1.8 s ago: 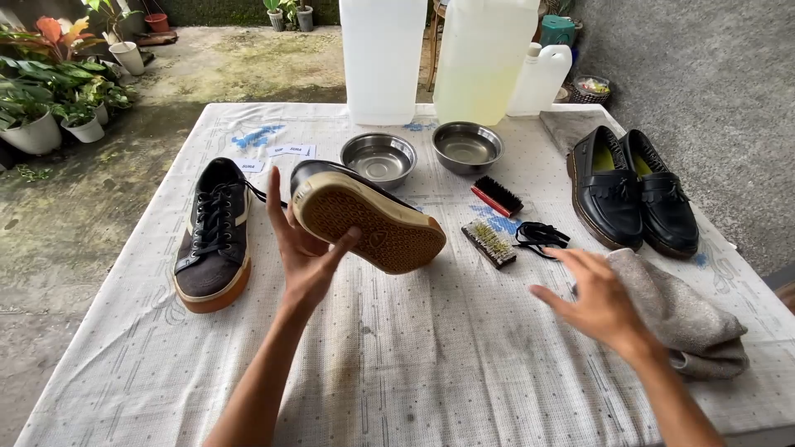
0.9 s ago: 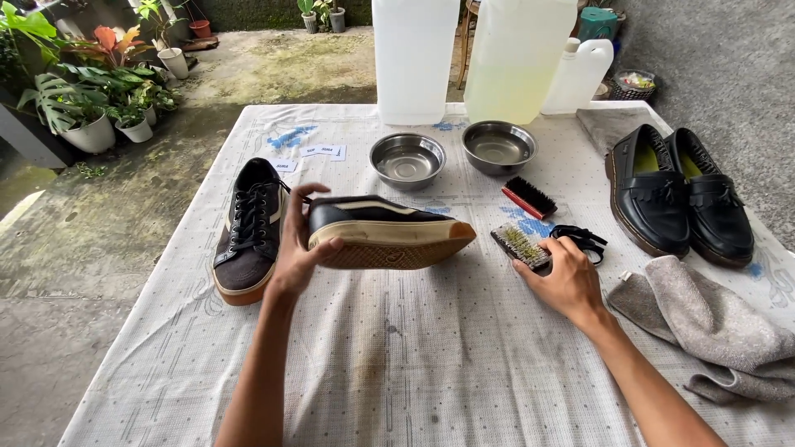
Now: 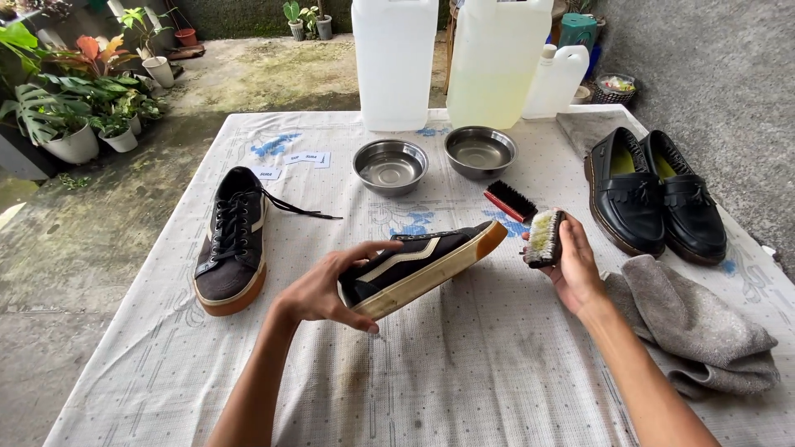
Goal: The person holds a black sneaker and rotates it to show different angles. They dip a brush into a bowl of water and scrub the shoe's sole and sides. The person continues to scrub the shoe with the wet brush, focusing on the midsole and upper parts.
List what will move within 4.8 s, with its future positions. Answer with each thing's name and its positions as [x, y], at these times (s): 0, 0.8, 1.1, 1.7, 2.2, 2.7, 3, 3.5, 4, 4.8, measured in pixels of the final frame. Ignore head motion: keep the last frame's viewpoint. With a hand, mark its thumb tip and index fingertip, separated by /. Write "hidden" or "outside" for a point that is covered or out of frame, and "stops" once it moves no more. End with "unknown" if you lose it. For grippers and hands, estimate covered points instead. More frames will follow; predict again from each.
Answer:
unlaced black sneaker: [419, 267] [410, 260] [408, 261] [407, 257] [388, 224] [430, 277] [433, 280] [469, 239] [451, 238] [451, 243]
scrub brush with white and yellow bristles: [544, 238] [537, 227] [534, 228] [526, 237] [500, 268] [511, 283] stops
left hand: [379, 335]/[404, 238] [365, 322]/[396, 246] [357, 254]/[387, 229] [369, 253]/[377, 232] [343, 232]/[335, 199] [388, 274]/[381, 214] [386, 271]/[387, 220] [369, 248]/[372, 213] [372, 246]/[369, 215] [363, 244]/[359, 212]
right hand: [567, 223]/[558, 212] [551, 232]/[543, 223] [565, 227]/[538, 216] [529, 258]/[539, 220] [500, 310]/[514, 244] [542, 265]/[513, 209] [509, 288]/[483, 251] [552, 263]/[538, 225] [522, 267]/[519, 220] [498, 294]/[524, 228]

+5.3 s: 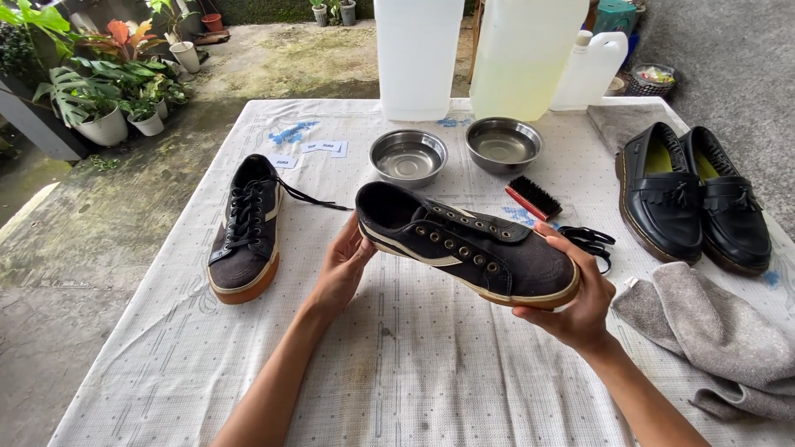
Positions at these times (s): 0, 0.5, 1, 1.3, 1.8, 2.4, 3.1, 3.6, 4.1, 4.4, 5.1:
unlaced black sneaker: [465, 247] [474, 222] [514, 227] [518, 225] [510, 218] [481, 244] [402, 273] [456, 244] [479, 253] [483, 251] [471, 261]
left hand: [373, 238]/[362, 196] [376, 244]/[373, 208] [419, 304]/[428, 233] [393, 302]/[433, 237] [381, 266]/[413, 222] [372, 229]/[391, 224] [327, 216]/[353, 193] [382, 251]/[358, 196] [415, 272]/[395, 225] [421, 282]/[398, 237] [418, 253]/[401, 220]
right hand: [501, 306]/[548, 241] [573, 243]/[553, 243] [600, 234]/[554, 233] [603, 233]/[555, 234] [612, 233]/[576, 231] [539, 291]/[581, 240] [471, 353]/[473, 362] [509, 288]/[558, 220] [540, 280]/[572, 230] [542, 289]/[572, 245] [526, 256]/[546, 243]

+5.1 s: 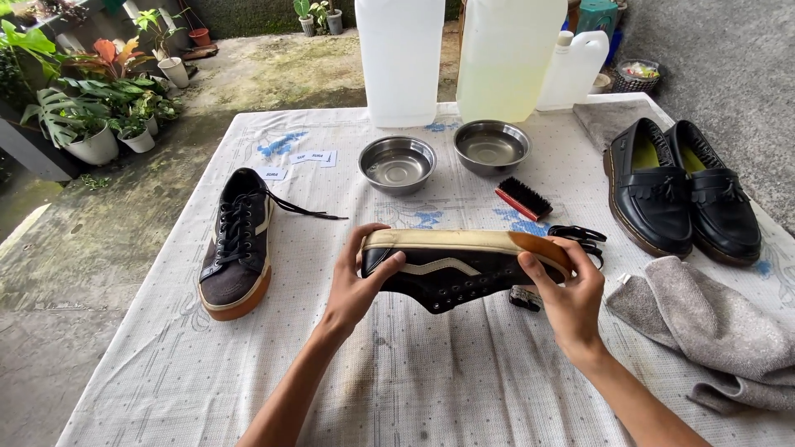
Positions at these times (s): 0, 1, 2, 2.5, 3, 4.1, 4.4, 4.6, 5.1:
unlaced black sneaker: [462, 266] [456, 261] [479, 256] [474, 246] [463, 254] [471, 268] [465, 269] stops
left hand: [408, 260]/[390, 228] [396, 317]/[371, 220] [397, 282]/[383, 221] [413, 285]/[385, 218] [385, 281]/[373, 212] [399, 287]/[367, 210] [406, 304]/[374, 219] [407, 298]/[378, 224] [398, 295]/[378, 224]
right hand: [516, 258]/[536, 244] [555, 260]/[543, 239] [547, 291]/[587, 249] [570, 234]/[557, 237] [529, 255]/[536, 220] [497, 313]/[559, 262] [493, 312]/[550, 258] [487, 316]/[543, 269] [487, 315]/[547, 269]

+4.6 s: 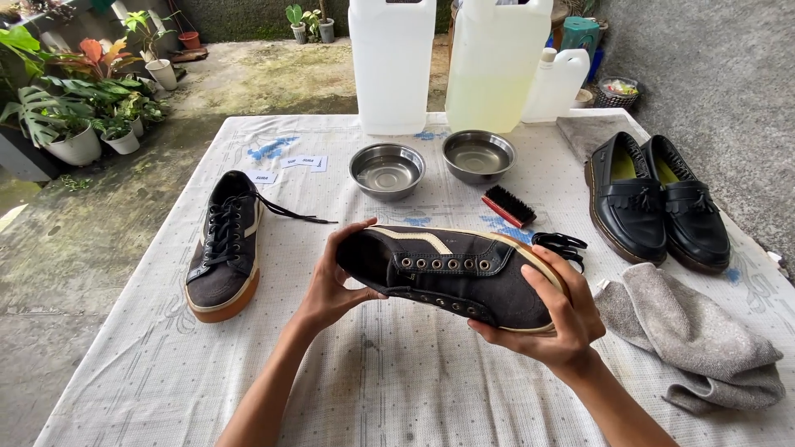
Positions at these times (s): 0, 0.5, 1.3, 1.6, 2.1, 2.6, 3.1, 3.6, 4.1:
unlaced black sneaker: [450, 276] [450, 276] [448, 262] [455, 252] [443, 253] [426, 258] stops
scrub brush with white and yellow bristles: [509, 300] [509, 300] [509, 300] [509, 300] [509, 300] [509, 300] [510, 288] [533, 271] [558, 214]
left hand: [394, 300]/[366, 226] [384, 296]/[366, 226] [384, 278]/[356, 219] [397, 300]/[356, 211] [386, 297]/[362, 221] [364, 306]/[352, 227] [363, 310]/[353, 246] [360, 306]/[349, 245] [363, 296]/[355, 242]
right hand: [472, 316]/[526, 270] [471, 315]/[529, 270] [481, 292]/[528, 246] [506, 259]/[524, 244] [505, 272]/[525, 233] [481, 285]/[501, 243] [480, 326]/[501, 229] [523, 311]/[540, 250] [555, 227]/[566, 181]

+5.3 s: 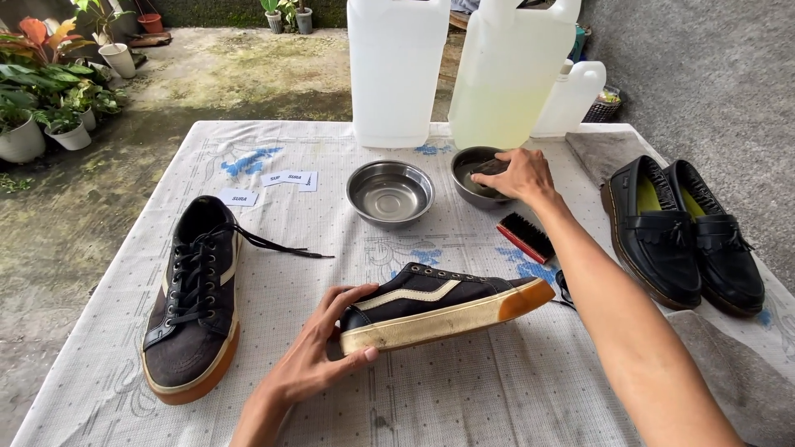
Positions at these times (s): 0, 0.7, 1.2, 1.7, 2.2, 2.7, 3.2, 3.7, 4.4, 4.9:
scrub brush with white and yellow bristles: [488, 173] [507, 127] [511, 121] [522, 123] [507, 139] [503, 149] [499, 150] [502, 147] [510, 138] [511, 135]
right hand: [470, 176]/[497, 157] [485, 129]/[509, 126] [488, 124]/[517, 109] [501, 120]/[523, 118] [484, 139]/[504, 138] [477, 158]/[510, 137] [476, 160]/[504, 153] [478, 154]/[508, 138] [491, 138]/[513, 127] [492, 131]/[505, 134]

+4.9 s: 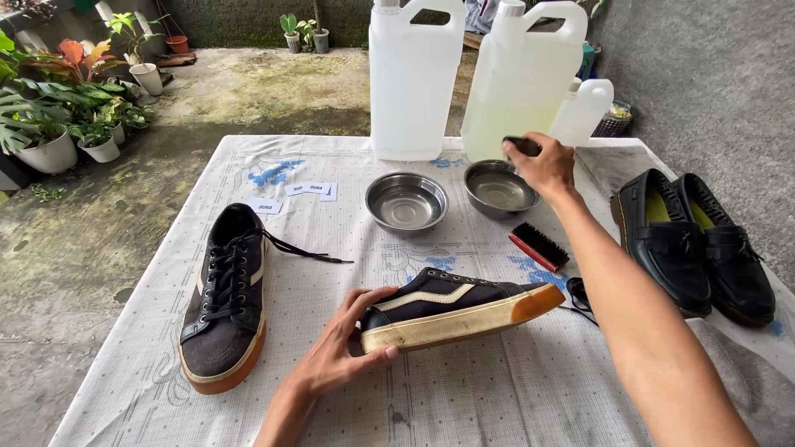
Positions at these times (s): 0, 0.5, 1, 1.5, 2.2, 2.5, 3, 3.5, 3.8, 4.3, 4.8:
unlaced black sneaker: [456, 310] [456, 309] [454, 309] [451, 310] [451, 311] [457, 311] [460, 315] [469, 321] stops
scrub brush with white and yellow bristles: [522, 147] [509, 155] [518, 162] [514, 152] [526, 160] [561, 201] [554, 307] [610, 274] [557, 203] [507, 140] [507, 152]
left hand: [391, 352]/[397, 291] [391, 351]/[397, 291] [389, 352]/[395, 292] [388, 354]/[396, 292] [391, 358]/[393, 291] [402, 363]/[381, 297] [425, 367]/[393, 320] [439, 376]/[419, 293] [443, 384]/[432, 300] stops
right hand: [503, 143]/[516, 146] [486, 159]/[506, 147] [498, 165]/[517, 163] [492, 154]/[514, 139] [535, 139]/[535, 154] [587, 192]/[571, 191] [545, 330]/[556, 279] [686, 281]/[604, 250] [562, 207]/[562, 181] [485, 140]/[506, 130] [486, 160]/[508, 146]

